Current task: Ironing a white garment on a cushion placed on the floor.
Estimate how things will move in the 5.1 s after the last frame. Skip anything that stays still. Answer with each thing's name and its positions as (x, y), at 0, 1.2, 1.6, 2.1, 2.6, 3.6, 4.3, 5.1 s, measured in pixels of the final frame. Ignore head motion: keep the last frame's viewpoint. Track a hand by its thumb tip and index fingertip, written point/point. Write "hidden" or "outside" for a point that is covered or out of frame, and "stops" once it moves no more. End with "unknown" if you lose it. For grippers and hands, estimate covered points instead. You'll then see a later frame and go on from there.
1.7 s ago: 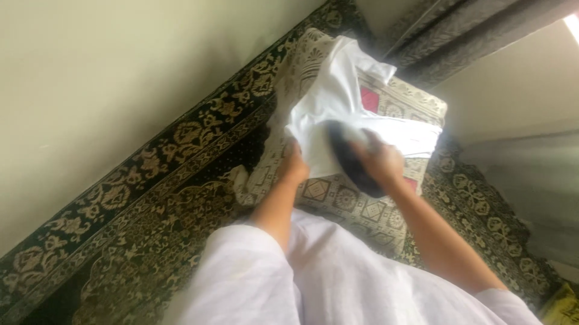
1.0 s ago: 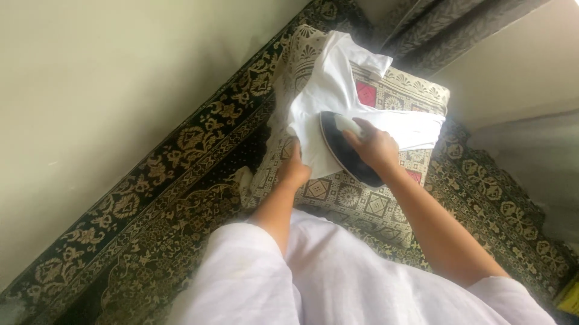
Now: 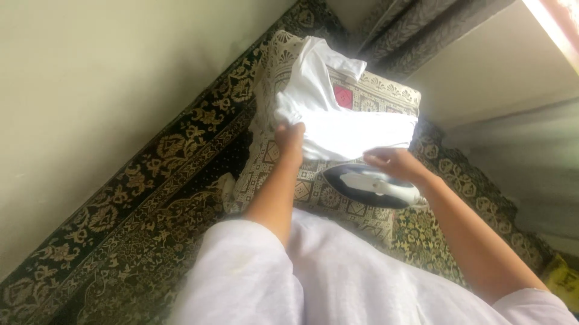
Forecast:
white trousers: (327, 117) (346, 2) (349, 47) (376, 41) (333, 131) (321, 117) (331, 129) (332, 129)
navy and white iron: (371, 186) (371, 186) (371, 186) (371, 186) (371, 186) (332, 171) (337, 192) (347, 202)
left hand: (304, 131)/(291, 124) (303, 47)/(262, 52) (332, 57)/(326, 57) (295, 53)/(295, 36) (284, 162)/(272, 147) (290, 179)/(291, 185) (284, 186)/(288, 187) (289, 151)/(288, 148)
right hand: (366, 164)/(363, 157) outside (445, 2)/outside (476, 19)/(480, 6) (377, 168)/(384, 167) (325, 156)/(331, 147) (330, 193)/(333, 178) (347, 196)/(350, 189)

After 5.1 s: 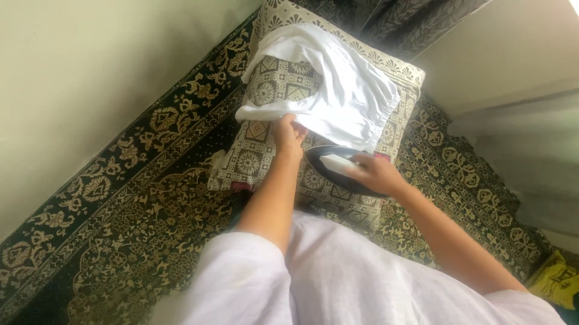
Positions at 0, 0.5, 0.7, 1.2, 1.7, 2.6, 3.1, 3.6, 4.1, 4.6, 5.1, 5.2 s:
white trousers: (342, 95) (340, 96) (367, 93) (374, 101) (375, 104) (377, 97) (377, 112) (377, 124) (370, 84) (365, 84) (371, 81) (373, 77)
navy and white iron: (349, 172) (355, 171) (355, 171) (355, 171) (355, 171) (355, 171) (355, 171) (353, 180) (371, 149) (361, 149) (373, 133) (372, 130)
left hand: (294, 114)/(294, 112) (293, 119)/(288, 117) (302, 117)/(298, 117) (276, 106)/(269, 109) (278, 108)/(273, 103) (283, 103)/(282, 107) (289, 108)/(282, 110) (306, 136)/(299, 137) (283, 140)/(282, 145) (287, 131)/(290, 139) (331, 152)/(333, 152) (333, 149)/(335, 151)
right hand: (350, 166)/(354, 160) (389, 127)/(387, 126) (441, 124)/(443, 119) (420, 135)/(425, 126) (408, 95)/(415, 81) (383, 140)/(385, 128) (402, 144)/(401, 145) (346, 192)/(351, 176) (364, 143)/(375, 133) (353, 143)/(363, 130) (366, 128)/(380, 116) (368, 128)/(382, 116)

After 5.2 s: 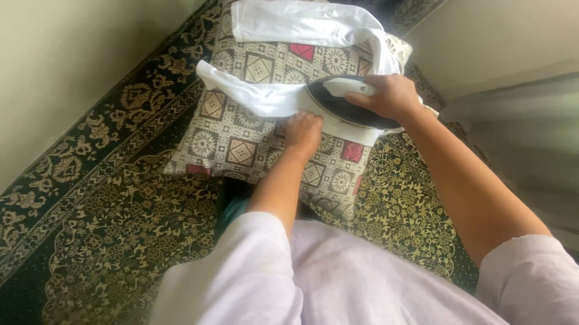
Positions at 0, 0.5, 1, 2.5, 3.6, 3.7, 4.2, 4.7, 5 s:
white trousers: (357, 45) (355, 45) (351, 54) (352, 77) (339, 66) (336, 65) (327, 57) (336, 68) (340, 93)
navy and white iron: (355, 102) (355, 100) (351, 119) (358, 141) (344, 126) (340, 127) (289, 116) (268, 117) (301, 160)
left hand: (315, 124)/(318, 126) (319, 128)/(320, 126) (312, 143)/(313, 139) (212, 115)/(191, 104) (207, 96)/(201, 110) (211, 104)/(206, 114) (187, 89)/(189, 88) (193, 90)/(195, 93) (200, 76)/(204, 81)
right hand: (350, 99)/(366, 87) (346, 97)/(361, 86) (346, 124)/(354, 105) (354, 140)/(366, 127) (336, 120)/(354, 112) (332, 121)/(350, 111) (273, 113)/(296, 102) (243, 119)/(255, 99) (279, 174)/(294, 159)

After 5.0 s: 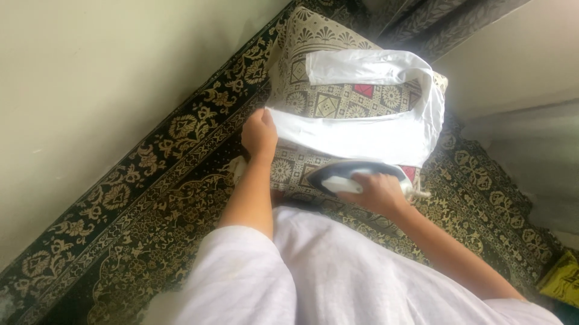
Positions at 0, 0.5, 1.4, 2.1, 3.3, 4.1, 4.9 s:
white trousers: (394, 122) (408, 113) (397, 111) (399, 92) (392, 97) (396, 93) (357, 42)
navy and white iron: (356, 182) (364, 172) (353, 174) (371, 135) (375, 153) (386, 188) (386, 188)
left hand: (266, 110)/(267, 114) (312, 41)/(316, 45) (310, 125)/(302, 123) (302, 116)/(301, 114) (303, 135)/(297, 126) (351, 112)/(351, 110) (289, 56)/(292, 50)
right hand: (340, 195)/(351, 182) (359, 165)/(368, 157) (392, 164)/(391, 162) (358, 145)/(364, 127) (365, 154)/(371, 139) (350, 132)/(362, 112) outside

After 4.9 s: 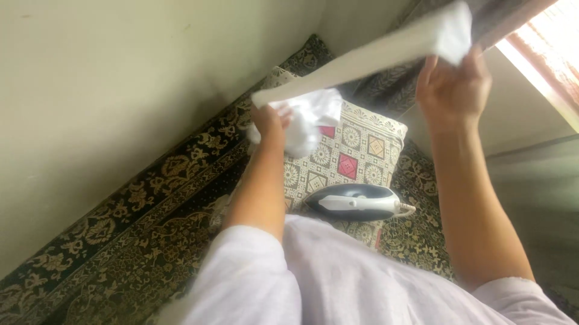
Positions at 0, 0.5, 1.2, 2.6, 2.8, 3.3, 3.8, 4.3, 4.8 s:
white trousers: (321, 90) (345, 122) (332, 126) (308, 147) (305, 148) (305, 152) (307, 155) (291, 153) (288, 150)
navy and white iron: (355, 203) (355, 203) (355, 203) (355, 203) (355, 203) (355, 203) (355, 203) (347, 166) (325, 174)
left hand: (270, 103)/(273, 99) (331, 177)/(321, 160) (317, 154)/(313, 157) (276, 172)/(276, 175) (272, 174)/(267, 175) (271, 184)/(256, 179) (270, 188)/(263, 185) (269, 193)/(266, 189) (268, 196)/(264, 195)
right hand: (476, 48)/(455, 32) (450, 155)/(441, 154) (337, 149)/(337, 150) (372, 179)/(367, 168) (377, 182)/(368, 174) (370, 182)/(359, 174) (350, 199)/(350, 197) (347, 164)/(356, 148) (324, 171)/(335, 159)

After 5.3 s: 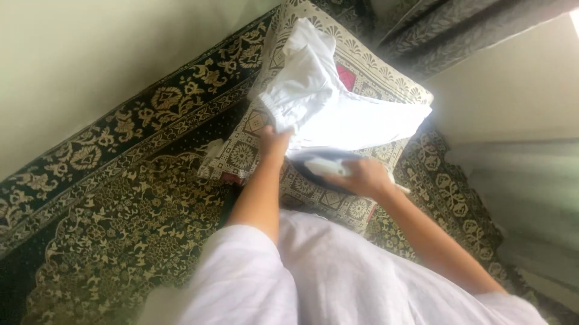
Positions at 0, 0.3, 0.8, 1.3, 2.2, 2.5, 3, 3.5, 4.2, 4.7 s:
white trousers: (326, 107) (304, 104) (302, 108) (309, 103) (315, 101) (311, 102) (306, 99) stops
navy and white iron: (337, 171) (350, 184) (345, 172) (351, 170) (351, 172) (376, 145) (427, 113) (383, 123) (391, 150) (354, 159)
left hand: (290, 128)/(282, 132) (248, 118)/(245, 111) (288, 124)/(287, 118) (315, 133)/(308, 113) (323, 134)/(306, 112) (314, 135)/(306, 110) (314, 137)/(304, 109) (316, 137)/(306, 109) (305, 137)/(299, 108) (289, 99)/(289, 79)
right hand: (328, 179)/(344, 169) (345, 190)/(357, 177) (342, 180)/(352, 172) (416, 137)/(413, 138) (346, 179)/(350, 162) (376, 148)/(384, 136) (430, 94)/(443, 102) (374, 128)/(385, 117) (383, 165)/(391, 151) (345, 173)/(354, 161)

